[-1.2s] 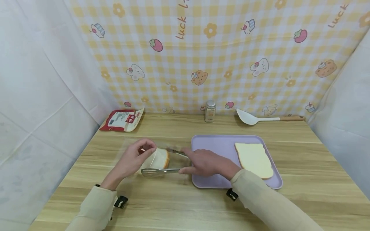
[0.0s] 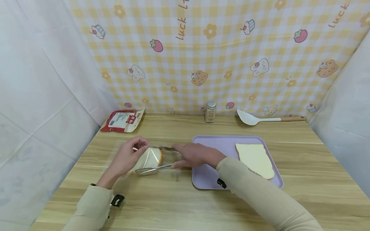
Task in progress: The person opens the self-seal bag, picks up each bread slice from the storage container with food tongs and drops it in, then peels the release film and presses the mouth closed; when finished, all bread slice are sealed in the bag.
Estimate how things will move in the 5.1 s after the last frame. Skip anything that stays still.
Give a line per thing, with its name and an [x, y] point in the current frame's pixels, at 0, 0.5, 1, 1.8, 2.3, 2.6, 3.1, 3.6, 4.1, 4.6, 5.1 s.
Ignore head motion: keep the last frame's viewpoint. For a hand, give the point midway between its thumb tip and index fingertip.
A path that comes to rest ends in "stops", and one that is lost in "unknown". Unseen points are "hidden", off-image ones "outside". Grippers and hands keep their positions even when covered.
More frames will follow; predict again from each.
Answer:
metal food tongs: [171, 160] [174, 158] [187, 157] [204, 154] [216, 148] [227, 149] [249, 158] [269, 173] [272, 183] [269, 185] [267, 181]
right hand: [169, 158] [171, 155] [185, 155] [200, 154] [214, 149] [226, 150] [250, 158] [271, 175] [278, 185] [276, 187] [270, 182]

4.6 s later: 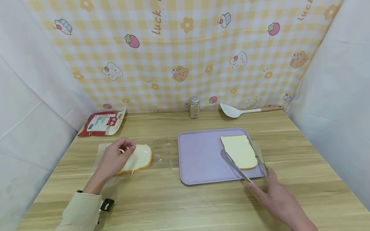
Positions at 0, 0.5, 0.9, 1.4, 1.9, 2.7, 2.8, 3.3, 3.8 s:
right hand: [260, 175] [254, 171] [253, 169] [252, 171] [252, 170] [256, 172] [256, 174] stops

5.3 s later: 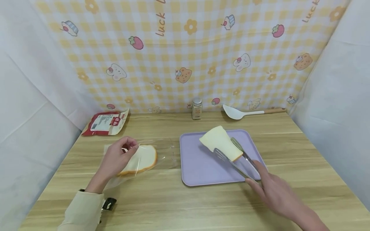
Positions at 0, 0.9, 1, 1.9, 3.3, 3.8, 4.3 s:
metal food tongs: [245, 165] [219, 162] [217, 162] [207, 167] [200, 164] stops
white bread slice: [221, 143] [189, 147] [187, 148] [176, 158] [169, 158] stops
right hand: [248, 172] [220, 163] [218, 163] [209, 167] [202, 165] stops

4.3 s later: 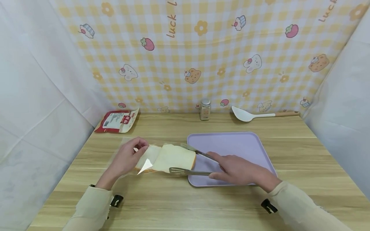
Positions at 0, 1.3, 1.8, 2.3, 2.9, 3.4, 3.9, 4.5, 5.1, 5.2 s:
metal food tongs: [205, 166] [200, 166] [201, 166] [199, 167] [197, 167] [193, 167] [188, 166] [182, 164] [176, 162] [176, 162]
white bread slice: [174, 158] [170, 158] [170, 158] [168, 159] [165, 159] [162, 160] [157, 160] [153, 160] [150, 159] [149, 159]
left hand: [143, 148] [151, 150] [149, 148] stops
right hand: [206, 166] [202, 166] [202, 167] [200, 169] [198, 169] [194, 169] [190, 168] [183, 166] [177, 165] [176, 164]

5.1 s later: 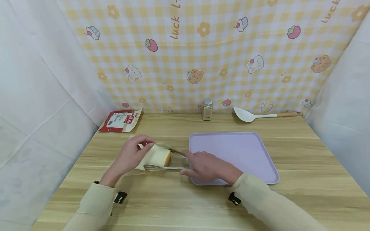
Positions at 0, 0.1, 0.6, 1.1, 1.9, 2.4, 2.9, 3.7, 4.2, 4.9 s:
metal food tongs: [179, 161] [178, 161] [176, 162] [175, 161] [175, 161] [177, 163] [181, 163] [185, 159] [191, 157] [241, 148]
right hand: [179, 163] [178, 163] [176, 163] [175, 163] [174, 163] [177, 163] [183, 163] [187, 160] [191, 158] [242, 148]

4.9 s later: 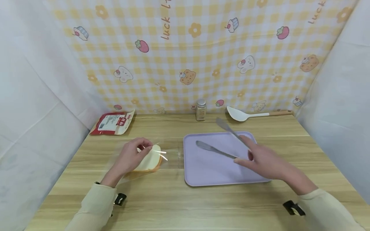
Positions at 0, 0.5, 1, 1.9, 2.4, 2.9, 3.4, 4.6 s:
metal food tongs: [235, 148] [279, 146] [291, 156] [291, 167] [291, 168] [292, 168] [293, 173] [293, 173]
white bread slice: hidden hidden hidden [147, 168] [147, 168] [148, 169] [146, 157] [149, 129]
white bread slice: [146, 158] [146, 158] [146, 158] [146, 158] [146, 158] [146, 157] [141, 154] [142, 145]
clear self-seal bag: [148, 159] [147, 159] [148, 160] [148, 160] [149, 160] [149, 159] [146, 156] [147, 137]
left hand: [149, 148] [152, 150] [154, 150] [157, 137] [162, 144] [159, 141] [152, 131] [130, 109]
right hand: [235, 148] [280, 148] [297, 158] [294, 173] [296, 168] [298, 168] [311, 157] [188, 142]

